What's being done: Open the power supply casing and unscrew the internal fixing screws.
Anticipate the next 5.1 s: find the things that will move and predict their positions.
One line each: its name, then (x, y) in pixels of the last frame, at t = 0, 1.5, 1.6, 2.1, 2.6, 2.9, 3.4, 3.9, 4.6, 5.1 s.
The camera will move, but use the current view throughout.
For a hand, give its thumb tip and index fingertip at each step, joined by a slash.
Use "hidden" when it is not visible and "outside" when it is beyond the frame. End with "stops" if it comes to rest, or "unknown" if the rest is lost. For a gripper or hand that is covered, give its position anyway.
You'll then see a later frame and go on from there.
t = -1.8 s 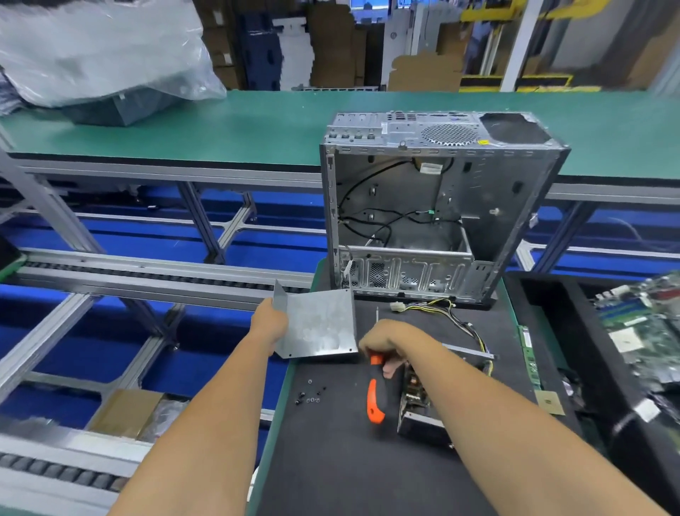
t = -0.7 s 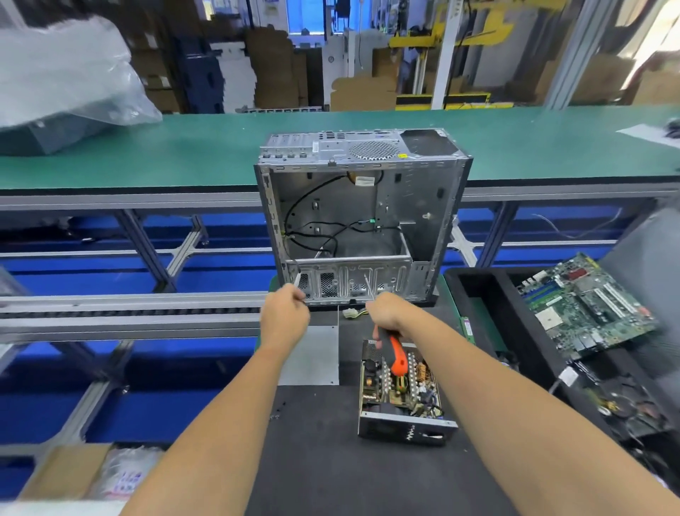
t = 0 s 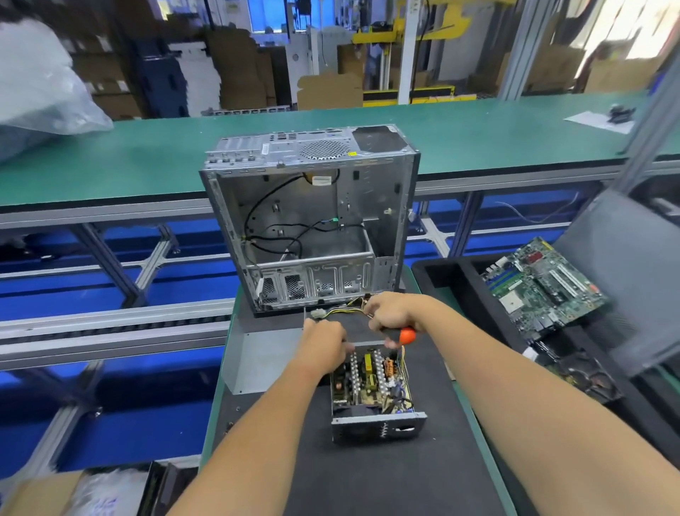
orange and black screwdriver: (395, 334) (336, 346) stops
left hand: (352, 339)/(338, 347) (327, 376)/(328, 380) (326, 392)/(324, 392) (327, 385)/(331, 390) (321, 385)/(321, 393) (330, 383)/(340, 385) (330, 383)/(341, 380) (329, 383)/(340, 380) (326, 383)/(333, 372) (327, 381)/(332, 374)
right hand: (377, 326)/(363, 313) (332, 330)/(338, 328) (332, 333)/(337, 331) (331, 329)/(337, 325) (331, 330)/(338, 325) (333, 334)/(340, 327) (331, 338)/(338, 331) (329, 335)/(336, 328) (323, 324)/(339, 325) (342, 330)/(331, 333)

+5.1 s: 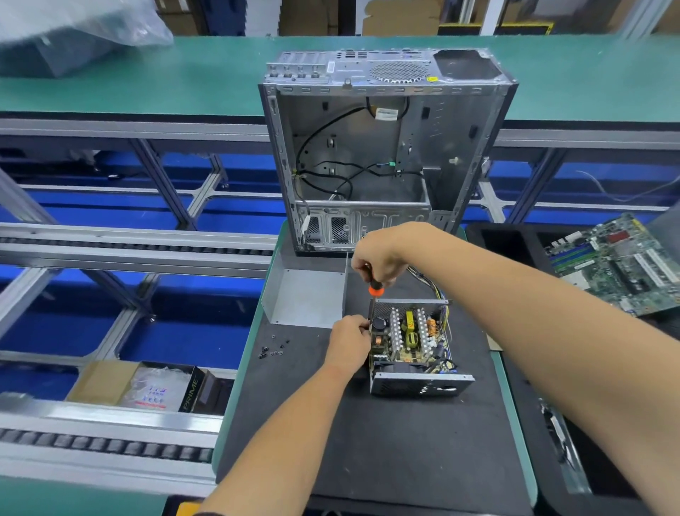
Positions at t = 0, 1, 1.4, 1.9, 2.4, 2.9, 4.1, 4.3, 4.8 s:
left hand: (361, 327)/(367, 321) (360, 330)/(367, 336) (360, 329)/(367, 331) (361, 327)/(367, 325) stops
right hand: (386, 279)/(375, 280) (380, 287)/(372, 273) (360, 264)/(367, 270) (380, 275)/(365, 264) (365, 270)/(364, 261) (348, 259)/(369, 266) (357, 263)/(364, 261) (374, 278)/(358, 267) (368, 277)/(353, 270)

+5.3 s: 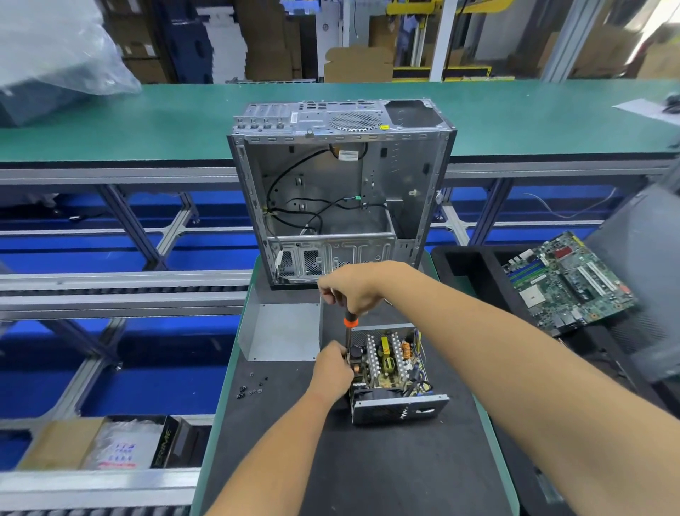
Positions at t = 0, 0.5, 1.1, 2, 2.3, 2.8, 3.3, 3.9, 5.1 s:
right hand: (358, 310)/(336, 299) (346, 304)/(336, 296) (345, 310)/(339, 298) (334, 286)/(341, 286) (349, 308)/(327, 297) (341, 297)/(338, 287) (345, 294)/(342, 290) (334, 289)/(339, 285) (339, 305)/(339, 289)

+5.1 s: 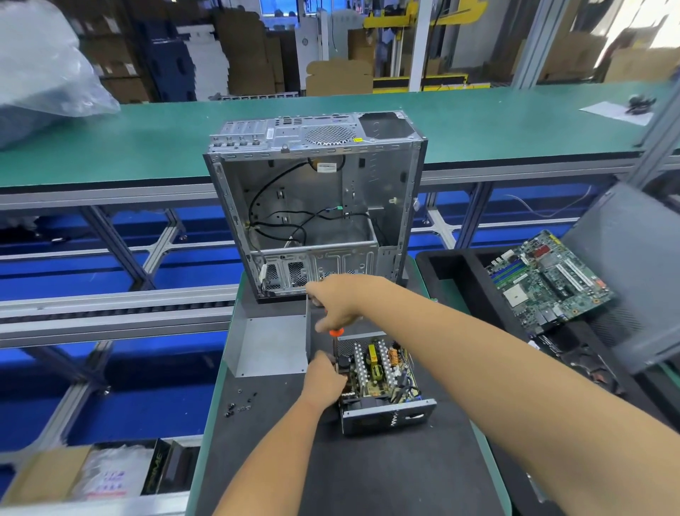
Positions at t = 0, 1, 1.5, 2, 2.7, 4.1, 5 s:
right hand: (322, 316)/(322, 300) (317, 302)/(325, 298) (323, 307)/(320, 305) (331, 312)/(317, 309) (323, 309)/(325, 306) (342, 321)/(332, 310) (340, 316)/(334, 309)

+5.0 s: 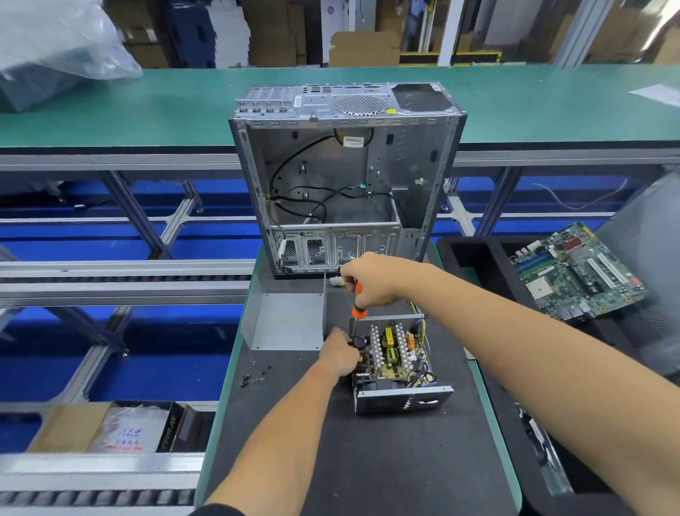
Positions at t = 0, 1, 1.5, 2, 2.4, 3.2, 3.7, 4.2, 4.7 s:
orange and black screwdriver: (359, 313) (356, 311) (361, 327) (307, 329) (282, 325) (293, 332) (337, 309) (448, 275) (464, 303)
multicolored power supply cable bundle: (411, 305) (411, 305) (411, 305) (411, 305) (411, 305) (411, 305) (411, 305) (411, 305) (396, 275)
left hand: (346, 352)/(347, 342) (344, 346)/(346, 339) (339, 354)/(344, 355) (274, 368)/(273, 369) (236, 362)/(244, 357) (250, 371)/(262, 369) (289, 334)/(285, 352) (392, 304)/(394, 310) (434, 315)/(418, 306)
right hand: (360, 296)/(355, 288) (354, 299)/(353, 287) (371, 317)/(371, 305) (310, 328)/(326, 321) (287, 327)/(301, 319) (298, 337)/(306, 324) (342, 312)/(349, 306) (453, 267)/(459, 266) (466, 290)/(476, 289)

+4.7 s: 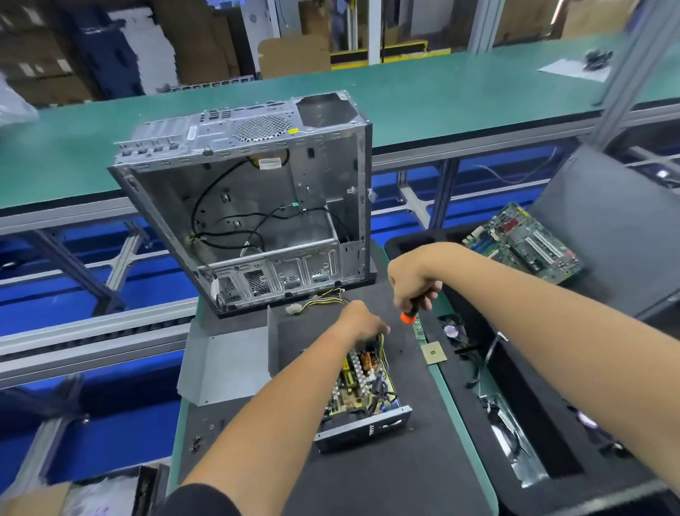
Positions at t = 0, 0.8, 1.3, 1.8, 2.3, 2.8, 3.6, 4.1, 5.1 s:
orange and black screwdriver: (408, 316) (415, 329) (397, 323) (383, 321) stops
multicolored power supply cable bundle: (336, 299) (376, 293) (331, 300) (302, 300) (303, 314) (305, 312) (308, 320) stops
left hand: (386, 329)/(367, 324) (400, 323)/(382, 328) (356, 322)/(358, 328) (344, 323)/(332, 330) (370, 345)/(343, 347) (367, 343)/(345, 347) (360, 345)/(360, 331) (361, 346)/(360, 331) (382, 335)/(385, 330)
right hand: (408, 301)/(417, 300) (412, 311)/(420, 308) (396, 308)/(403, 302) (382, 307)/(389, 303) (384, 308)/(392, 305) (383, 307)/(391, 306) (378, 310)/(382, 308) (379, 309)/(386, 306) (371, 314)/(381, 306)

